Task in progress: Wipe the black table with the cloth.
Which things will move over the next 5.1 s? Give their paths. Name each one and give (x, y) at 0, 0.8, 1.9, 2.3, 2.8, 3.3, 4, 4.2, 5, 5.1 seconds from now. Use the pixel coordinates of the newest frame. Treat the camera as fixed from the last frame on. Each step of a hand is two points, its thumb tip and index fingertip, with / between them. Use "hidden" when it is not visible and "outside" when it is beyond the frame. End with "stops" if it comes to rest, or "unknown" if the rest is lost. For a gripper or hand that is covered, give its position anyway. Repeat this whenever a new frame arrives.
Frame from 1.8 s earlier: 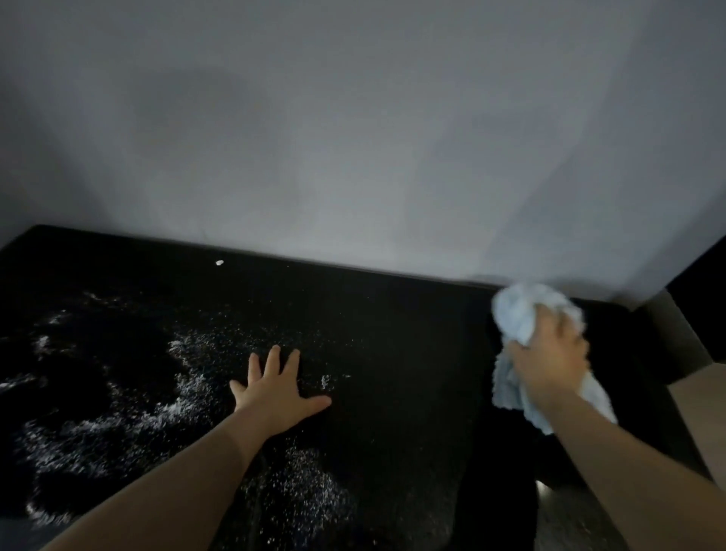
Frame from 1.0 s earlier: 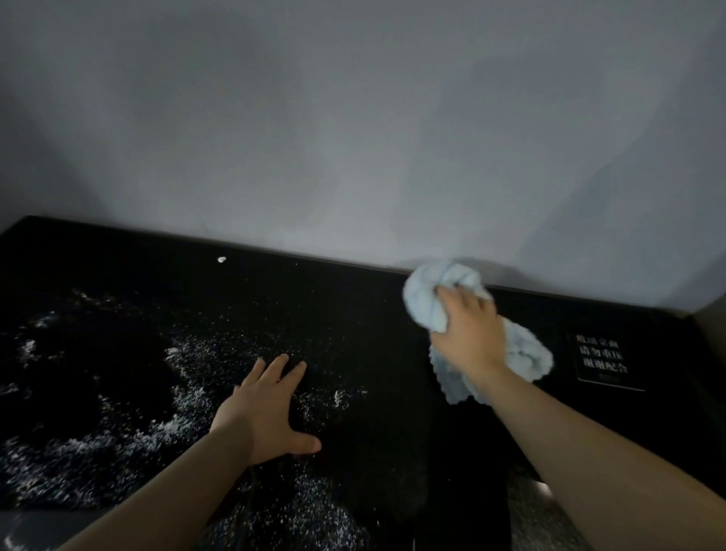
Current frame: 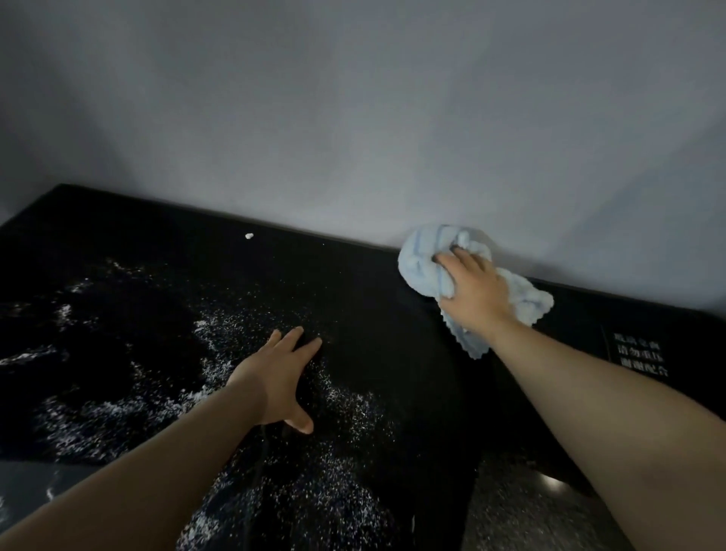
light blue cloth: (463, 284) (426, 460) outside (538, 549) outside (568, 480) (410, 434) (513, 357) (437, 496) (514, 504)
left hand: (314, 424)/(322, 327) (311, 430)/(323, 379) (274, 512)/(305, 450) (275, 535)/(305, 470) (273, 549)/(308, 483) (268, 540)/(303, 479) (269, 474)/(284, 425) (270, 470)/(285, 422) (263, 511)/(279, 457) (246, 538)/(259, 470)
right hand: (442, 289)/(437, 259) (383, 466)/(368, 450) outside/(369, 506) outside/(502, 489) (608, 530)/(636, 488) (541, 461)/(570, 418) (399, 419)/(390, 394) (477, 351)/(504, 307) (435, 503)/(419, 433) (484, 494)/(490, 430)

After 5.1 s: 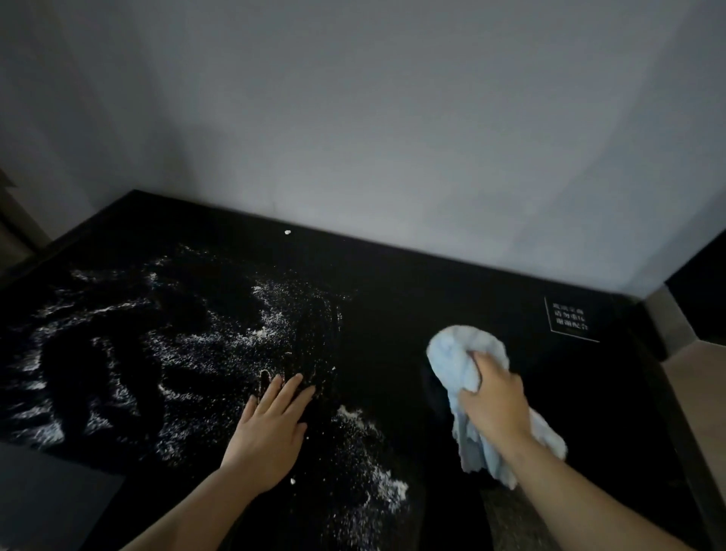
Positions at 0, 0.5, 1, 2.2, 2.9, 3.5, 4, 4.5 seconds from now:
light blue cloth: (481, 393) (489, 475) (388, 528) outside outside outside outside (449, 480)
left hand: (303, 414)/(309, 374) (288, 466)/(290, 416) (277, 519)/(279, 464) (220, 539)/(243, 484) (195, 522)/(226, 470) (193, 526)/(223, 473) (234, 502)/(255, 455) (245, 443)/(256, 404)
right hand: (461, 387)/(466, 350) (460, 457)/(467, 424) (375, 516)/(379, 461) outside/(345, 514) outside/(305, 505) outside/(317, 520) outside/(347, 518) (407, 459)/(441, 423)

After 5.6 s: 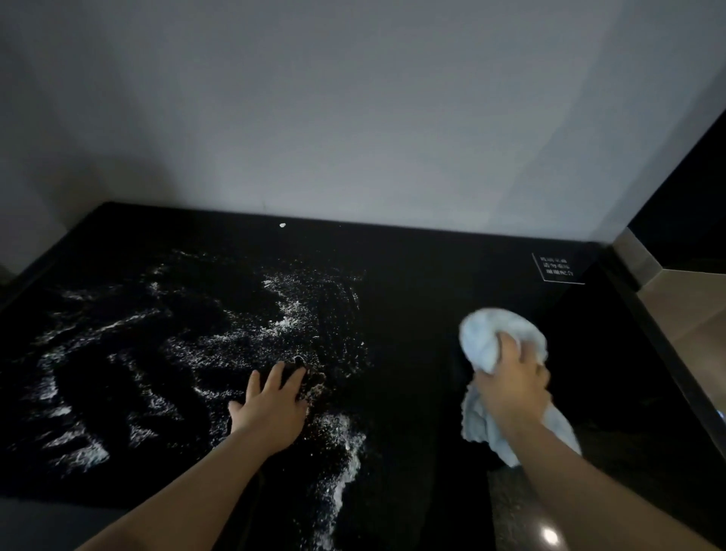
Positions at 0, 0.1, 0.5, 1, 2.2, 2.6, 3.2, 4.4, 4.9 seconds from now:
light blue cloth: (508, 379) (498, 387) (446, 349) (410, 341) (344, 330) (433, 271) (361, 267) (370, 347) (293, 395)
left hand: (303, 396)/(302, 361) (291, 392)/(288, 359) (274, 392)/(277, 363) (274, 382)/(279, 352) (271, 340)/(274, 320) (270, 326)/(272, 307) (267, 322)/(274, 303) (267, 362)/(275, 343) (231, 349)/(260, 350)
right hand: (477, 370)/(498, 334) (461, 382)/(481, 341) (428, 346)/(437, 309) (400, 337)/(403, 309) (320, 334)/(308, 325) (404, 263)/(425, 238) (352, 260)/(346, 243) (364, 343)/(349, 328) (276, 390)/(262, 340)

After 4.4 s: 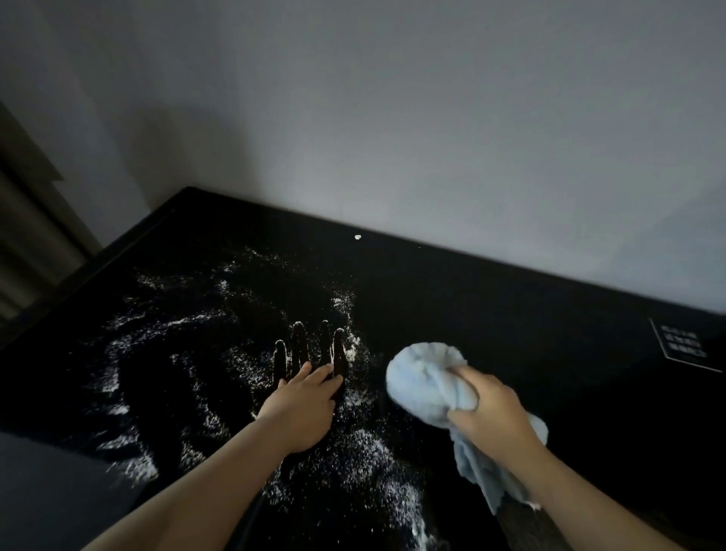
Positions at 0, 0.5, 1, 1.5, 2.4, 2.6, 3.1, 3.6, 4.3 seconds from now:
light blue cloth: (454, 409) (379, 480) outside outside outside outside (26, 233) (177, 201) (176, 204)
left hand: (330, 398)/(339, 374) (307, 394)/(335, 397) outside outside outside outside (42, 209)/(50, 184) (190, 190)/(201, 178) (201, 194)/(210, 181)
right hand: (445, 402)/(430, 381) (359, 467)/(349, 399) outside outside outside outside (90, 263)/(106, 258) (186, 236)/(200, 233) (202, 248)/(210, 247)

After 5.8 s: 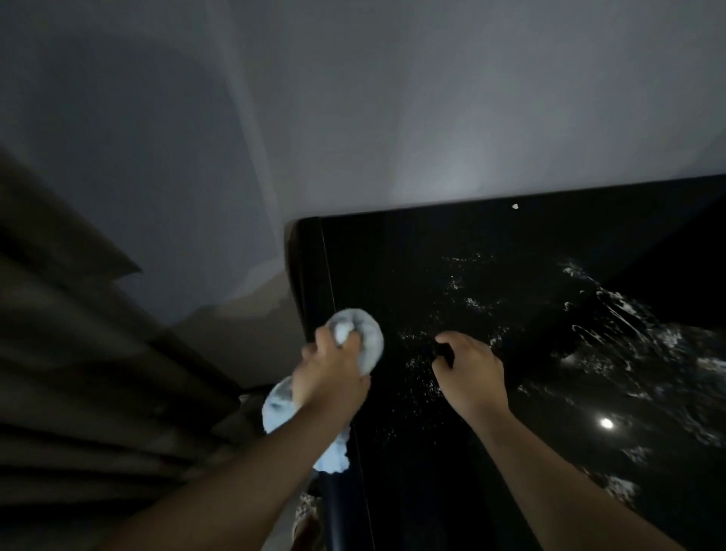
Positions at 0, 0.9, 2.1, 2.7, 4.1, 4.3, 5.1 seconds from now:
light blue cloth: (324, 386) (348, 487) outside outside (396, 469) (462, 469) (433, 433)
left hand: (360, 365)/(350, 321) (383, 458)/(369, 408) outside/(496, 517) outside/(494, 510) (425, 415)/(394, 379) (472, 414)/(447, 363) (460, 385)/(437, 348)
right hand: (439, 351)/(435, 329) (470, 441)/(461, 411) outside/(572, 531) (626, 526)/(602, 490) (544, 417)/(524, 396) (547, 401)/(527, 380) (538, 355)/(526, 316)

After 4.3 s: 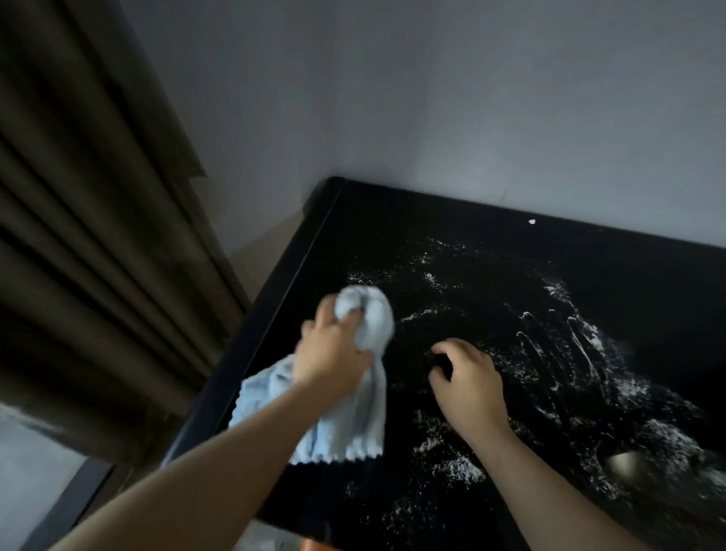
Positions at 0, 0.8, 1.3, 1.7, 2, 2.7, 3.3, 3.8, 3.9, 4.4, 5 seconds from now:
light blue cloth: (334, 384) (328, 351) (312, 294) (360, 320) (359, 319) (376, 321) (393, 294) (402, 291) (426, 307) (403, 259) (447, 259)
left hand: (364, 347)/(362, 299) (370, 325)/(367, 291) (353, 271)/(326, 242) (392, 299)/(395, 255) (409, 310)/(404, 268) (413, 306)/(414, 260) (445, 286)/(451, 251) (450, 290)/(456, 250) (468, 297)/(480, 260) (436, 242)/(423, 202) (483, 259)/(491, 224)
right hand: (435, 365)/(430, 345) (461, 337)/(468, 302) (468, 335)/(474, 305) (468, 338)/(470, 307) (468, 338)/(470, 307) (472, 336)/(470, 306) (485, 308)/(474, 306) (516, 307)/(501, 294) (515, 304)/(501, 291) (528, 292)/(514, 279) (561, 295)/(547, 283)

